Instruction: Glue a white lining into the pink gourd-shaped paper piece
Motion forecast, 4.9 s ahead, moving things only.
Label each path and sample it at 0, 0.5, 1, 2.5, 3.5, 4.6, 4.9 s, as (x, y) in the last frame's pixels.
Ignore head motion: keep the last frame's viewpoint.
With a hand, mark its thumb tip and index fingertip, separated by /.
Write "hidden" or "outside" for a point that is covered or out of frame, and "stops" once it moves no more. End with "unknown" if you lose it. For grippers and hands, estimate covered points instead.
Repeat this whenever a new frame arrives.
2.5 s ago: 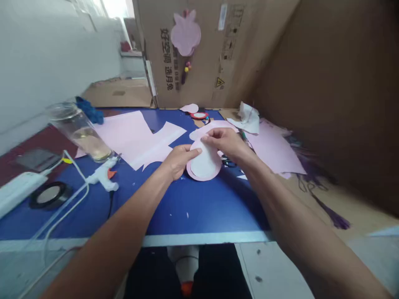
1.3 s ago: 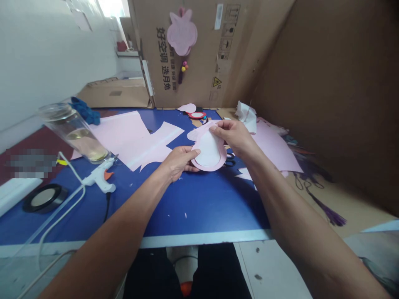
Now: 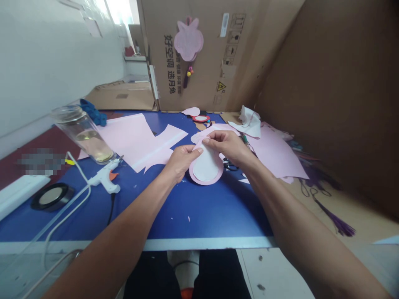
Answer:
pink gourd-shaped paper with white lining: (206, 164) (206, 164) (205, 165) (204, 166) (216, 150) stops
left hand: (205, 150)/(205, 153) (205, 149)/(204, 154) (205, 150)/(204, 156) (206, 150)/(202, 156) (206, 158)/(205, 153) (204, 153)/(198, 154) (204, 152)/(201, 149)
right hand: (202, 141)/(206, 145) (202, 141)/(207, 145) (201, 141)/(204, 144) (201, 145)/(207, 150) (217, 131)/(220, 134) stops

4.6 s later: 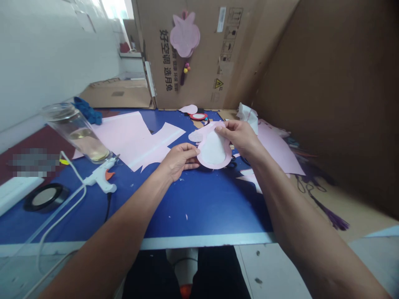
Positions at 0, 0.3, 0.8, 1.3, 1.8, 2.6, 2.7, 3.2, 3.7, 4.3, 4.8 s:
pink gourd-shaped paper with white lining: (214, 148) (213, 149) (212, 150) (212, 150) (210, 152) (205, 158) (203, 159) (201, 161) (201, 164) (204, 161) (208, 157)
left hand: (202, 151)/(196, 151) (201, 150)/(198, 147) (204, 156)/(205, 155) (205, 158)/(206, 155) (206, 158)/(206, 154) (207, 152)/(205, 150) (207, 151)/(204, 149) (203, 148)/(197, 147) (203, 149)/(195, 149) (207, 151)/(203, 152) (210, 155)/(205, 155)
right hand: (214, 129)/(217, 132) (213, 129)/(216, 132) (210, 131)/(214, 134) (211, 130)/(216, 134) (209, 132)/(213, 136) (201, 136)/(205, 141) (200, 137)/(205, 143) (196, 141)/(202, 145) (194, 143)/(201, 147) (199, 142)/(206, 146) (203, 136)/(209, 141)

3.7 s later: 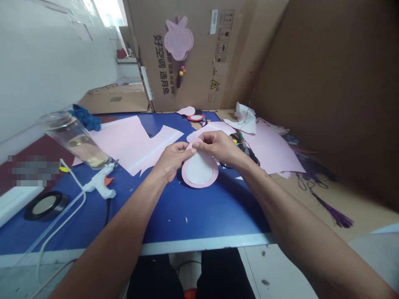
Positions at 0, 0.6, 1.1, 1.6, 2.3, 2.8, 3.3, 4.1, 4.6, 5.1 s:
pink gourd-shaped paper with white lining: (199, 166) (202, 163) (206, 159) (209, 152) (210, 147) (210, 148) (208, 149) (208, 152) (209, 151) (205, 154)
left hand: (201, 151)/(193, 151) (205, 153)/(201, 154) (208, 157)/(203, 157) (204, 158)/(205, 162) (206, 163)/(206, 167) (207, 161)/(205, 165) (209, 157)/(206, 158) (203, 154)/(205, 158) (204, 150)/(206, 157) (205, 150)/(203, 153)
right hand: (191, 146)/(199, 150) (196, 144)/(204, 148) (200, 138)/(207, 142) (208, 133)/(213, 137) (211, 128)/(217, 135) (213, 126)/(217, 133) (209, 129)/(214, 136) (209, 130)/(213, 136) (209, 130)/(213, 135) (204, 134)/(209, 140)

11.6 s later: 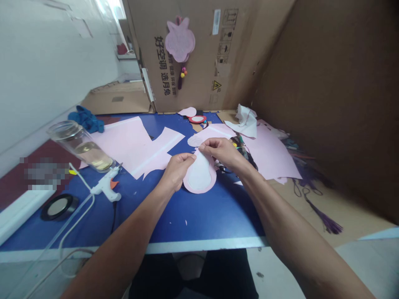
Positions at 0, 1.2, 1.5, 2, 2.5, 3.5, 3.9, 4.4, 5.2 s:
left hand: (201, 156)/(198, 161) (201, 160)/(195, 163) (200, 161)/(195, 163) (201, 163)/(198, 165) (200, 157)/(195, 159) (189, 151)/(186, 153) (193, 153)/(189, 156) (195, 157)/(193, 159) (197, 156)/(194, 159)
right hand: (199, 148)/(202, 152) (194, 153)/(197, 156) (195, 153)/(198, 156) (196, 150)/(199, 154) (194, 154)/(197, 156) (191, 155)/(193, 156) (191, 152)/(193, 155) (194, 153)/(197, 157) (194, 154)/(196, 157)

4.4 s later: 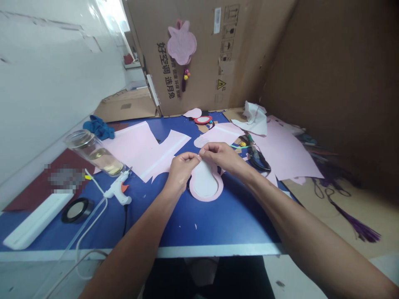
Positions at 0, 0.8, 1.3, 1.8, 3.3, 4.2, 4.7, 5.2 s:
pink gourd-shaped paper with white lining: (205, 179) (206, 179) (214, 162) (214, 161) (209, 167) (204, 174) (210, 170) (209, 170)
left hand: (202, 158)/(200, 160) (204, 158)/(201, 161) (213, 169)/(208, 165) (210, 170)/(209, 166) (211, 158)/(207, 161) (205, 158)/(201, 162) (208, 163)/(209, 163) (209, 162)/(209, 163)
right hand: (201, 154)/(204, 158) (200, 155)/(203, 158) (216, 139)/(219, 143) (216, 139)/(219, 142) (209, 143)/(213, 147) (202, 150)/(204, 154) (208, 145)/(211, 149) (208, 145)/(212, 149)

